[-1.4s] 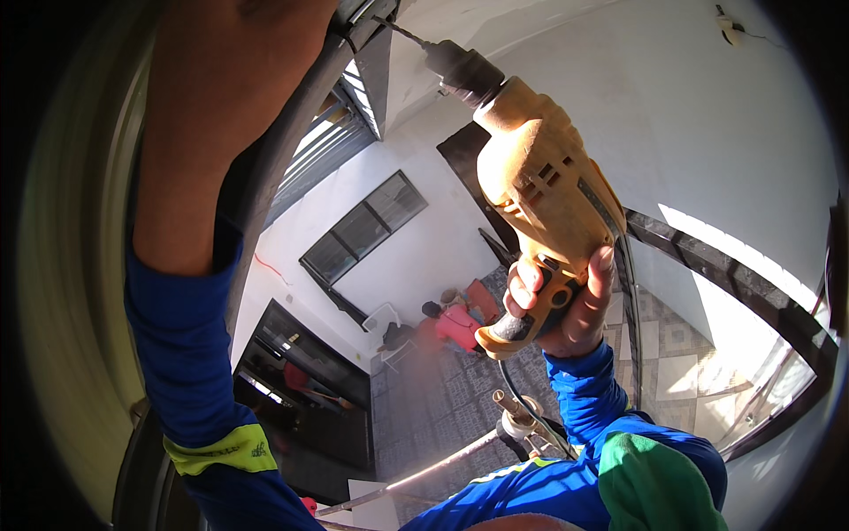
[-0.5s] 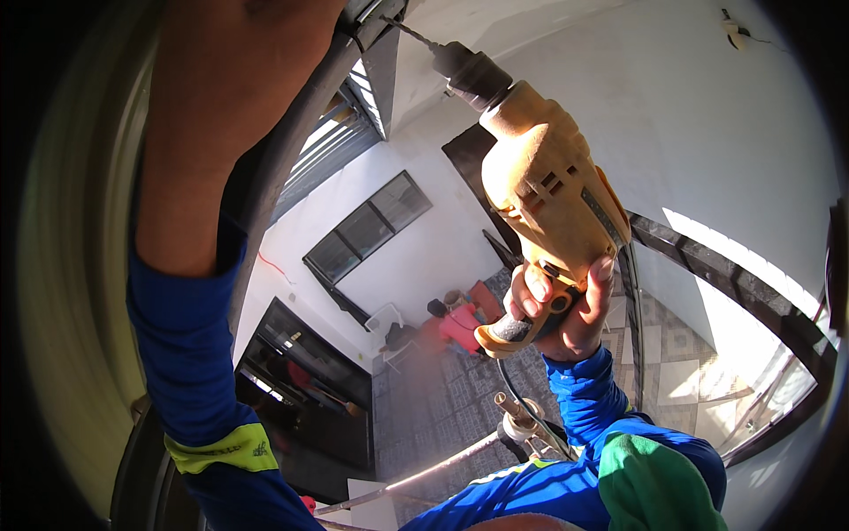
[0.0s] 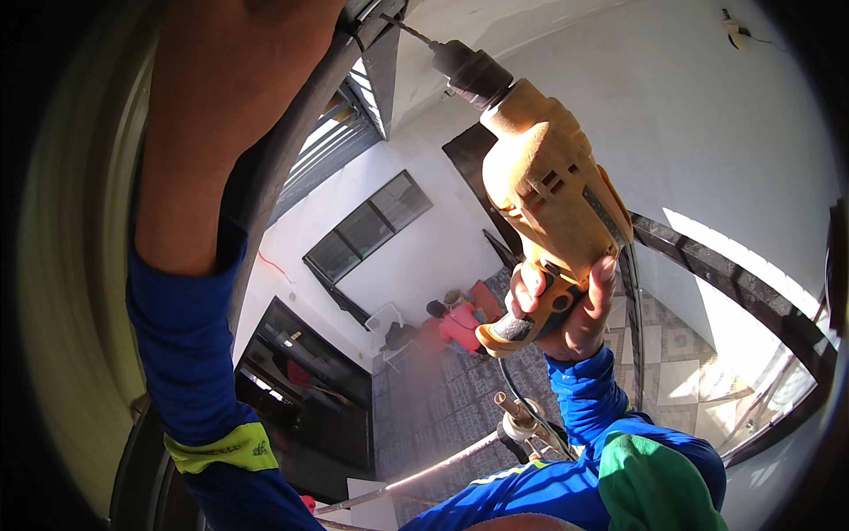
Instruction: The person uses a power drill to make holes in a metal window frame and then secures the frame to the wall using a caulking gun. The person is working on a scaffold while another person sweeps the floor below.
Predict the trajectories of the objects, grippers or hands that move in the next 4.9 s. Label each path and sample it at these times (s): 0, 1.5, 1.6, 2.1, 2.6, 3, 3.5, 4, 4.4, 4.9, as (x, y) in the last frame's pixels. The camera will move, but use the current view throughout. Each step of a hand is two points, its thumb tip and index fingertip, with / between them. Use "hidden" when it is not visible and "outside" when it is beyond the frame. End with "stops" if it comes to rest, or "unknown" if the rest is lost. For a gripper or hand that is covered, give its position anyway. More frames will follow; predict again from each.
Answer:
left hand: outside outside outside outside outside outside (297, 5)/outside outside outside outside
right hand: (617, 257)/(532, 243) (590, 269)/(518, 251) (595, 267)/(522, 249) (611, 243)/(533, 237) (611, 241)/(533, 236) (611, 246)/(535, 234) (609, 241)/(533, 234) (615, 238)/(536, 228) (616, 236)/(532, 225) (609, 244)/(531, 232)

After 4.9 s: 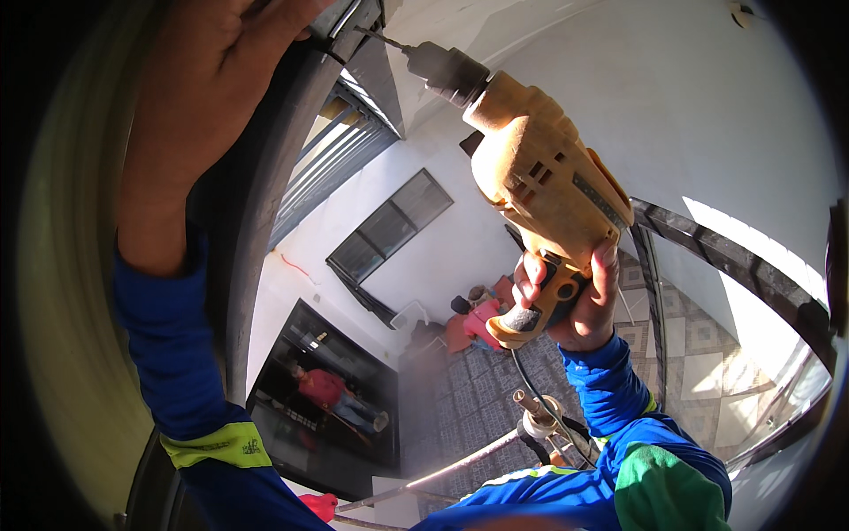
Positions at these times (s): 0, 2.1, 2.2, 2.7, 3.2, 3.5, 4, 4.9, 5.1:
yellow power drill: (544, 178) (794, 409) (802, 407) (806, 403) hidden hidden (806, 395) (791, 403) (788, 398)
left hand: outside (425, 375)/(415, 339) (494, 441)/(492, 415) outside outside outside outside outside outside

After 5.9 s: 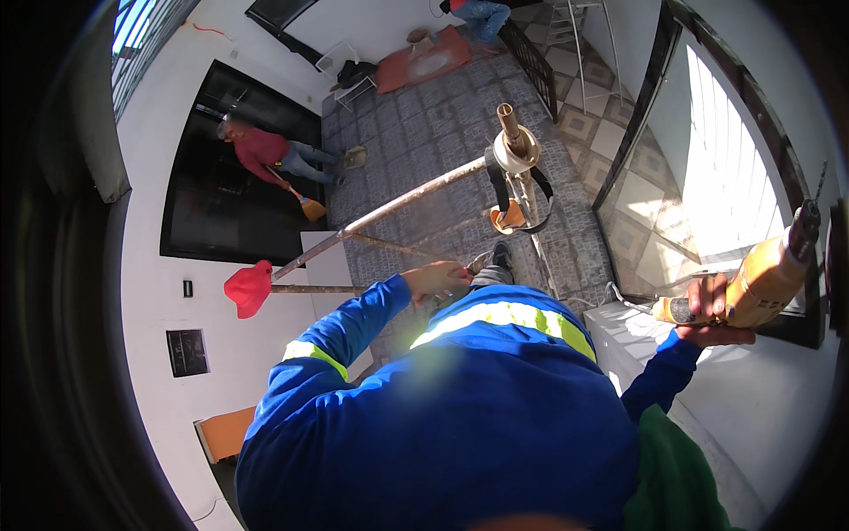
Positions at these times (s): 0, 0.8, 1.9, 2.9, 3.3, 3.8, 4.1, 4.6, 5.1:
yellow power drill: (764, 281) (699, 231) (691, 188) (665, 184) (672, 187) (668, 188) (672, 187) (691, 185) (741, 99)
red-and-black-handled snips: (464, 272) (595, 248) (640, 165) hidden hidden hidden hidden hidden hidden
left hand: (470, 282)/(462, 282) (590, 267)/(599, 240) (615, 187)/(633, 92) unknown
right hand: (750, 350)/(731, 292) (693, 284)/(667, 208) (686, 229)/(645, 173) (655, 223)/(632, 187) (664, 227)/(641, 187) (659, 231)/(637, 192) (661, 230)/(640, 191) (676, 230)/(645, 200) (723, 172)/(687, 113)

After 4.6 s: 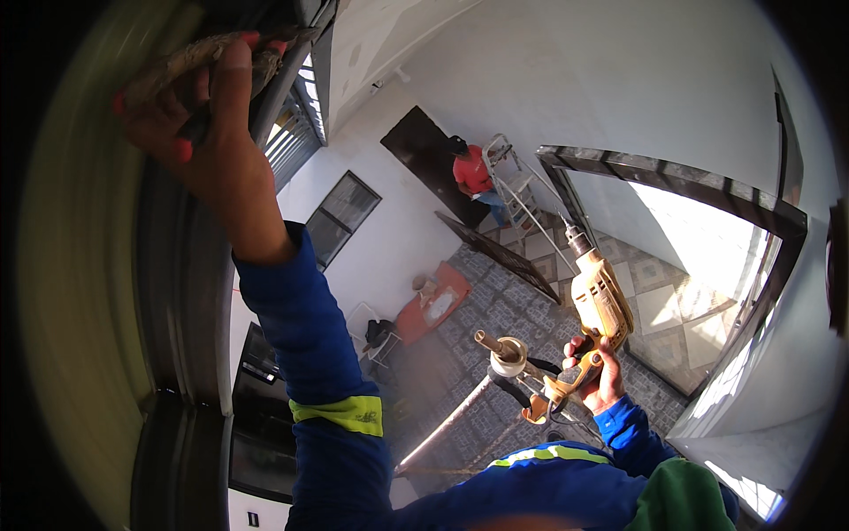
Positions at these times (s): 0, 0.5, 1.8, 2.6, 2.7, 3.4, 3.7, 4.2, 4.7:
yellow power drill: (601, 300) (565, 227) (475, 152) (446, 119) (449, 113) (456, 102) (456, 105) (469, 103) (409, 74)
red-and-black-handled snips: (225, 66) (216, 58) (226, 33) (209, 46) (206, 46) (211, 42) (216, 41) (221, 37) (214, 38)
left hand: (234, 48)/(160, 71) (189, 48)/(151, 43) (160, 13)/outside (131, 57)/(157, 15) (129, 60)/(154, 18) (128, 56)/(158, 11) (133, 48)/(162, 8) (146, 39)/outside (161, 33)/(159, 13)
right hand: (608, 339)/(578, 339) (577, 290)/(544, 273) (507, 194)/(462, 189) (478, 160)/(439, 162) (487, 150)/(442, 156) (499, 131)/(450, 144) (500, 139)/(453, 147) (516, 201)/(457, 158) (427, 178)/(412, 129)

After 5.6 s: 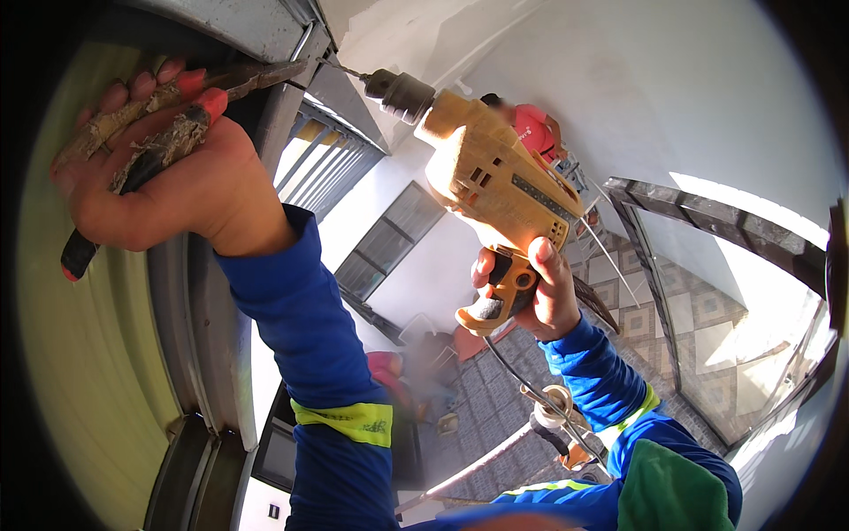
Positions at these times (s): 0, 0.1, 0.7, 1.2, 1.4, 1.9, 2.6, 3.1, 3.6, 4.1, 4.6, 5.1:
yellow power drill: (499, 179) (487, 176) (486, 176) (485, 168) (482, 169) (489, 160) (495, 157) (497, 156) (497, 158) (491, 157) stops
left hand: (74, 174)/(99, 103) (73, 182)/(95, 110) (61, 205)/(92, 116) (60, 203)/(94, 122) (62, 200)/(97, 121) (66, 190)/(98, 117) (58, 207)/(90, 117) (61, 194)/(91, 113) (65, 185)/(94, 115) (67, 182)/(95, 111) (61, 185)/(93, 108) (65, 182)/(99, 107)
right hand: (531, 239)/(490, 227) (537, 240)/(478, 225) (523, 236)/(477, 221) (535, 220)/(475, 213) (518, 228)/(484, 215) (518, 231)/(486, 220) (524, 228)/(498, 222) (529, 231)/(508, 223) (527, 232)/(507, 228) (524, 223)/(494, 224) (526, 220)/(495, 223) (517, 231)/(490, 228)

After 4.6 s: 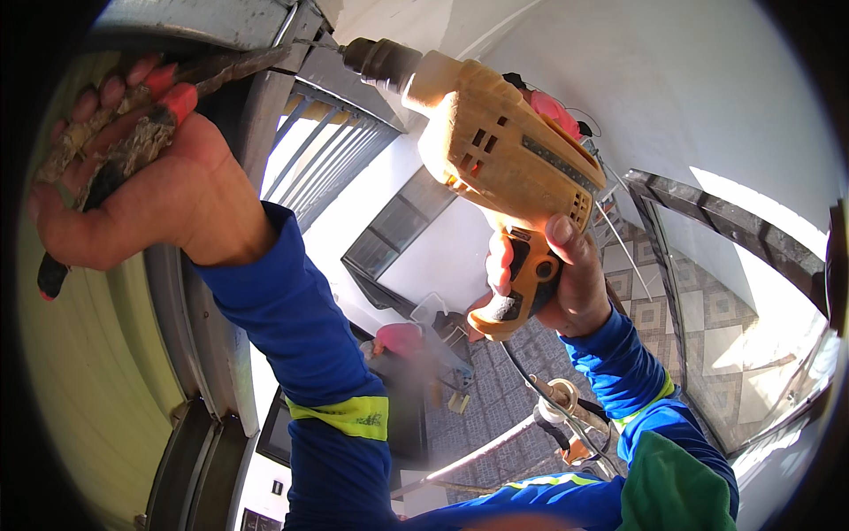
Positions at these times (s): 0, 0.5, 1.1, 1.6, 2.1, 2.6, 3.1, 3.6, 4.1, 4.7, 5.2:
right hand: (539, 220)/(505, 220) (528, 232)/(499, 226) (540, 224)/(502, 221) (535, 224)/(501, 221) (554, 213)/(491, 223) (532, 228)/(497, 227) (537, 229)/(503, 229) (532, 231)/(506, 236) (528, 238)/(500, 223) (528, 236)/(500, 230) (547, 217)/(504, 220)

